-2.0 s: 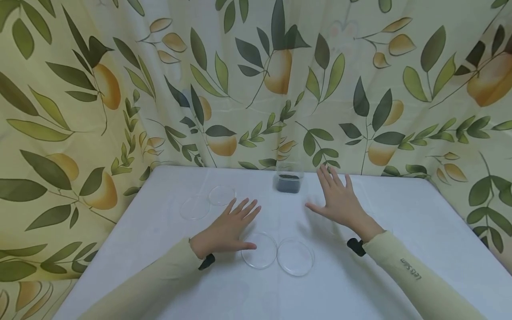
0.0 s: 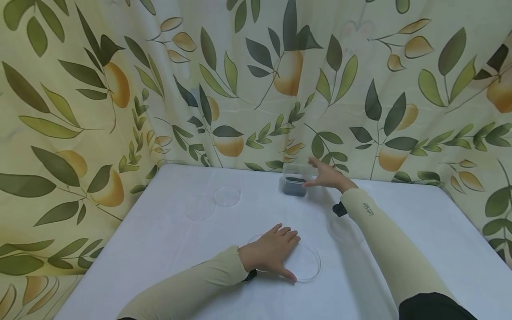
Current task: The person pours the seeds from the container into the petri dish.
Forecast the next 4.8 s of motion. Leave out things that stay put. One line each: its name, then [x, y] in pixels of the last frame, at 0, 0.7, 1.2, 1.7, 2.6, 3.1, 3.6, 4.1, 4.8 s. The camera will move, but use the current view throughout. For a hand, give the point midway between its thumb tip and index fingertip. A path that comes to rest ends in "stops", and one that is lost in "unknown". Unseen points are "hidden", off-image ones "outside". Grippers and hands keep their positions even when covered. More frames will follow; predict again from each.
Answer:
clear square plastic seed container: [296, 180] [296, 180] [297, 180] [299, 178] [308, 182] [316, 189] [325, 204] [323, 217] [322, 223]
right hand: [315, 172] [311, 177] [310, 177] [312, 176] [322, 181] [329, 188] [340, 203] [340, 216] [338, 225]

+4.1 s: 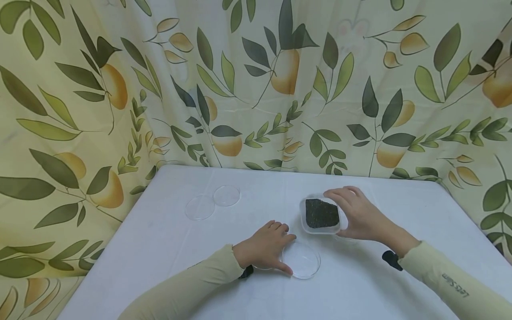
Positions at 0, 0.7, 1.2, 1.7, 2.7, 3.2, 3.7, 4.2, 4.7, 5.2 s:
right hand: [338, 214] [336, 222] [335, 224] [333, 221] [334, 223] [334, 222] [333, 222] [331, 220] [333, 218] [334, 217]

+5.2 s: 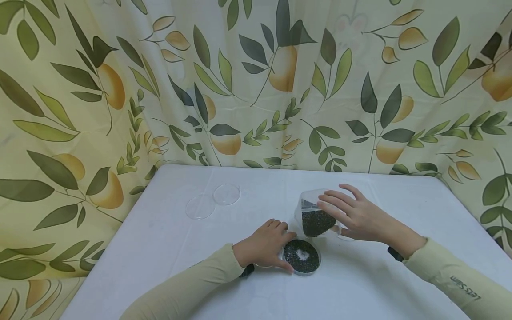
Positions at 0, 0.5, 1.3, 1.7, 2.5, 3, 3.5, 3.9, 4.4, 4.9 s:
clear square plastic seed container: [317, 214] [316, 214] [315, 206] [306, 179] [284, 177] [289, 180] stops
right hand: [334, 214] [332, 215] [331, 203] [320, 178] [297, 173] [305, 174] [311, 176] [318, 182] [326, 228] [319, 252]

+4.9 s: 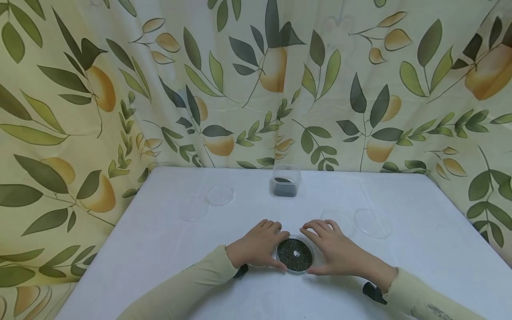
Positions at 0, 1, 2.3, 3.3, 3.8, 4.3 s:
clear round petri dish lid: hidden hidden [259, 249] [284, 241] [292, 248] [288, 249]
left hand: [297, 252] [284, 246] [263, 243] [302, 239] [307, 246] [306, 249]

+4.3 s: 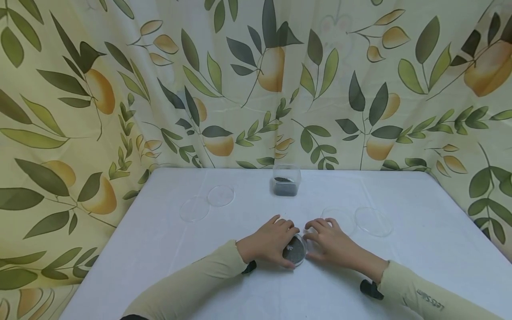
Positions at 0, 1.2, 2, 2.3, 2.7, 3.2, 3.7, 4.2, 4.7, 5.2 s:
clear square plastic seed container: [285, 181] [285, 181] [285, 181] [285, 181] [285, 181] [285, 180] [285, 180] [282, 176] [276, 172] [269, 171]
left hand: [306, 248] [282, 219] [226, 191] stops
right hand: [314, 246] [309, 216] [301, 175] [301, 171] [301, 172] [299, 175] [298, 176] [295, 173] [289, 169] [281, 168]

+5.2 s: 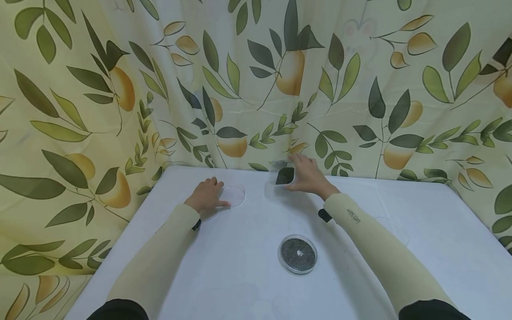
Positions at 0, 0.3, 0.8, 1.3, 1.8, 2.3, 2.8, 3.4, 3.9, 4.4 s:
clear square plastic seed container: [282, 174] [279, 173] [268, 172] [258, 171] [249, 169] [245, 170] [244, 169] [242, 169] stops
right hand: [295, 172] [291, 171] [279, 169] [269, 168] [260, 168] [256, 168] [254, 167] stops

